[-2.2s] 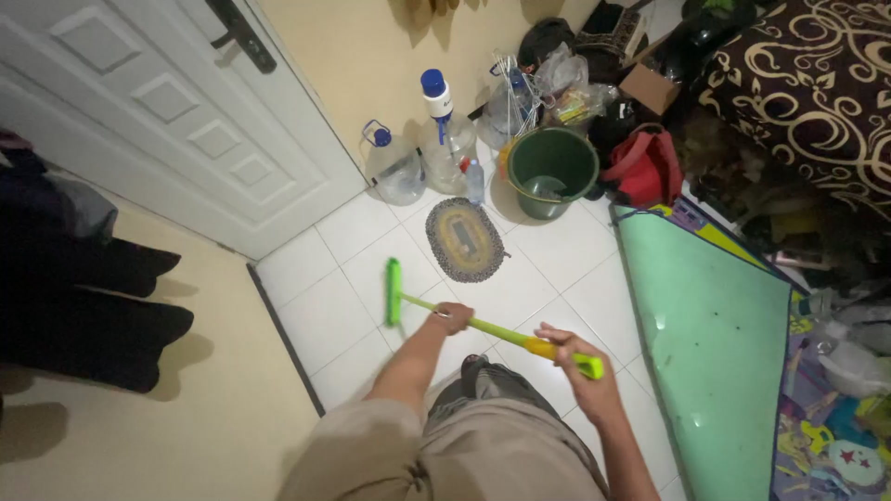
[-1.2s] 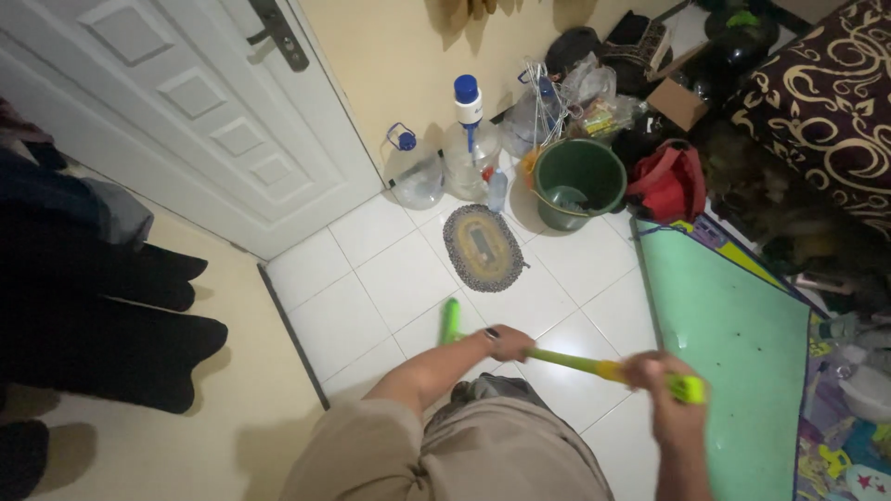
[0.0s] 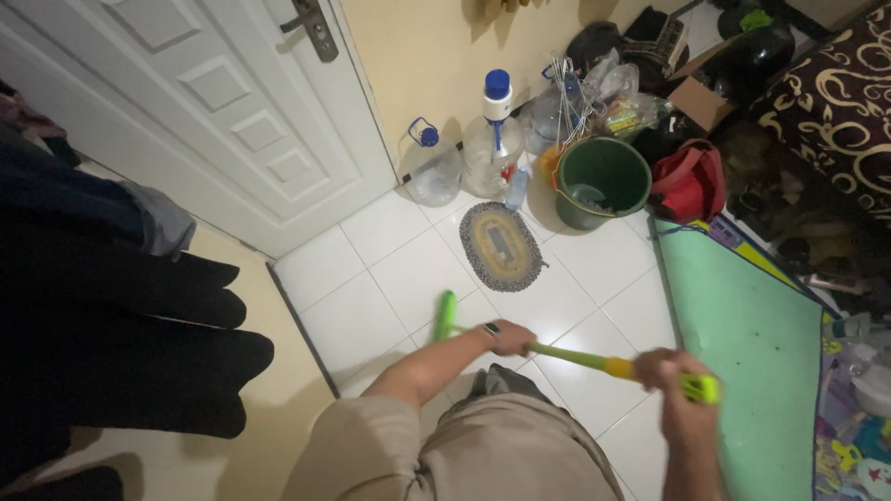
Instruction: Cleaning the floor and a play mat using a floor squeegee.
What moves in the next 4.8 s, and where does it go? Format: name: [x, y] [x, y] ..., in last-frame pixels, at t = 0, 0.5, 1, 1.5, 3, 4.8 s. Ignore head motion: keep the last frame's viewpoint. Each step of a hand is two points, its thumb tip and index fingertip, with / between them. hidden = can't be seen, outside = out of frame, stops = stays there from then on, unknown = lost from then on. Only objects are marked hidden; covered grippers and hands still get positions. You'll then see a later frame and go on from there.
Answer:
green and yellow floor squeegee: [550, 351] [484, 302] [594, 363] [492, 312] [526, 311] [436, 275]
left hand: [531, 356]/[526, 354] [468, 302]/[468, 298] [569, 369]/[564, 361] [474, 313]/[473, 309] [508, 310]/[510, 309] unknown
right hand: [664, 361]/[653, 378] [579, 338]/[567, 350] [728, 393]/[723, 420] [576, 344]/[561, 351] [652, 356]/[631, 374] [402, 297]/[412, 290]

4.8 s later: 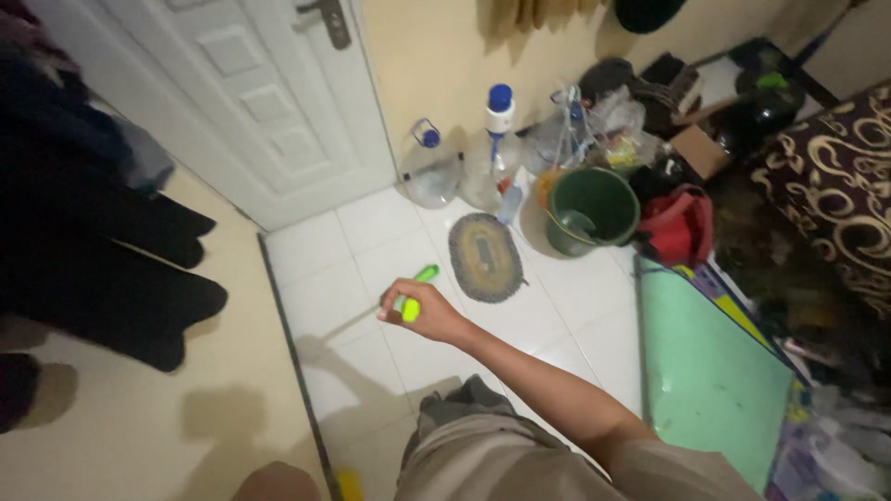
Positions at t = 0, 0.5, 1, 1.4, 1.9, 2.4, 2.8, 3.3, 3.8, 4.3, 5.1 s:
green and yellow floor squeegee: [414, 298] [412, 298] [423, 326] [422, 319] [426, 364] [391, 318] [393, 351] [383, 387] [348, 324] [347, 425] [322, 342]
right hand: [379, 319]/[389, 312] [384, 321]/[394, 311] [413, 347]/[420, 339] [418, 344]/[428, 339] [431, 396]/[443, 368] [390, 331]/[391, 325] [392, 353]/[400, 345] [390, 402]/[401, 386] [348, 324]/[355, 314] [380, 423]/[379, 415] [322, 347]/[332, 334]

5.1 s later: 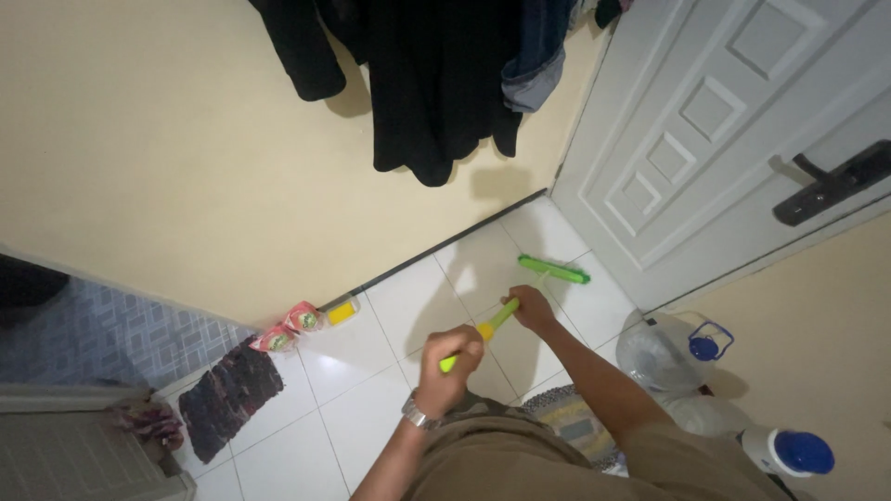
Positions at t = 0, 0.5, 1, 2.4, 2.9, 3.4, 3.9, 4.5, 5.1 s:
green and yellow floor squeegee: [504, 313] [427, 374] [491, 338] [526, 304] [509, 285] [483, 306] [541, 286] [427, 316] [495, 306]
left hand: [479, 343]/[477, 361] [362, 412]/[372, 429] [480, 358]/[473, 374] [526, 298]/[519, 304] [495, 256]/[487, 285] [537, 274]/[521, 297] [528, 288]/[521, 306] [426, 269]/[430, 300] [479, 313]/[478, 329]
right hand: [500, 299]/[514, 307] [439, 368]/[435, 368] [489, 338]/[485, 338] [512, 311]/[523, 315] [506, 298]/[504, 296] [472, 303]/[472, 306] [534, 285]/[544, 290] [407, 336]/[415, 337] [495, 304]/[505, 307]

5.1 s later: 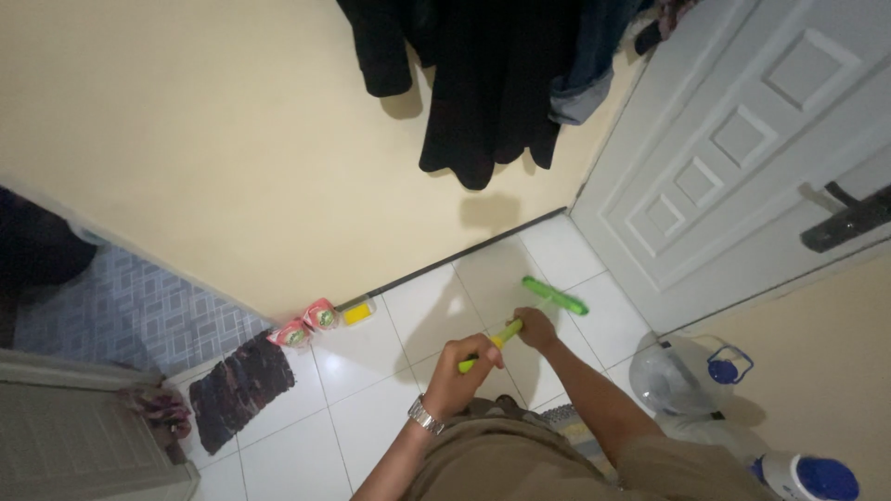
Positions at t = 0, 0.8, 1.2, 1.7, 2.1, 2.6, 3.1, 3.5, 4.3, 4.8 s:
green and yellow floor squeegee: [510, 331] [525, 341] [583, 296] [561, 284] [564, 285] [581, 288] [532, 326] [565, 324] [514, 364] [570, 342]
left hand: [498, 353]/[497, 369] [580, 325]/[558, 342] [605, 296]/[610, 307] [598, 232]/[582, 275] [615, 262]/[605, 284] [586, 283]/[588, 307] [565, 349]/[540, 365] [573, 337]/[570, 360] [541, 406]/[524, 422] [603, 382]/[596, 397]
right hand: [507, 322]/[518, 325] [501, 343]/[495, 337] [561, 302]/[571, 299] [536, 304]/[534, 299] [546, 296]/[552, 307] [569, 296]/[572, 296] [508, 338]/[510, 340] [548, 316]/[558, 319] [497, 372]/[501, 366] [552, 331]/[563, 331]

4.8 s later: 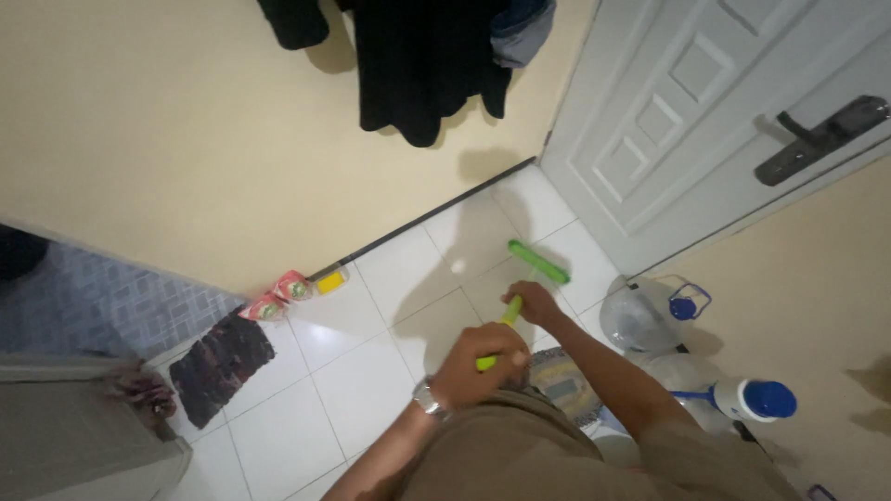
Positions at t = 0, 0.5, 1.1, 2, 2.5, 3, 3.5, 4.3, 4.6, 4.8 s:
green and yellow floor squeegee: [512, 310] [460, 342] [532, 275] [464, 306] [400, 337] [445, 341] [483, 293] [501, 251] [472, 246] [432, 262]
left hand: [525, 354]/[520, 369] [503, 336]/[481, 359] [531, 281]/[537, 300] [460, 335]/[456, 349] [311, 369]/[351, 393] [470, 356]/[463, 378] [477, 301]/[482, 322] [502, 252]/[496, 273] [455, 234]/[463, 257] [407, 219]/[403, 260]
right hand: [503, 299]/[514, 299] [451, 342]/[457, 340] [524, 273]/[525, 274] [464, 302]/[471, 298] [407, 338]/[413, 343] [440, 330]/[436, 323] [478, 292]/[484, 289] [495, 256]/[497, 257] [473, 255]/[470, 257] [428, 282]/[431, 287]

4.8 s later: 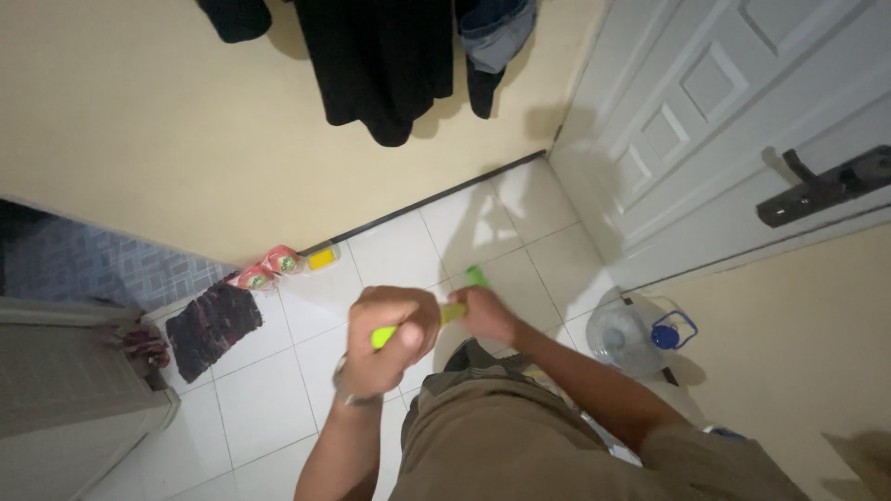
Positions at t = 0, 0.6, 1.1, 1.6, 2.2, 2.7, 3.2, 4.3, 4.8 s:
green and yellow floor squeegee: [451, 312] [464, 305] [427, 308] [396, 338] [475, 307] [349, 358] [430, 313] [325, 368] outside
left hand: [411, 327]/[410, 353] [457, 336]/[463, 346] [364, 343]/[373, 359] [378, 354]/[378, 374] [450, 330]/[447, 347] [340, 373]/[328, 384] [374, 334]/[379, 362] [255, 425]/[276, 445] outside
right hand: [451, 310]/[453, 316] [466, 305]/[469, 302] [443, 299]/[447, 299] [404, 337]/[416, 336] [481, 297]/[484, 298] [360, 340]/[351, 330] [447, 304]/[446, 303] [355, 359]/[367, 350] outside

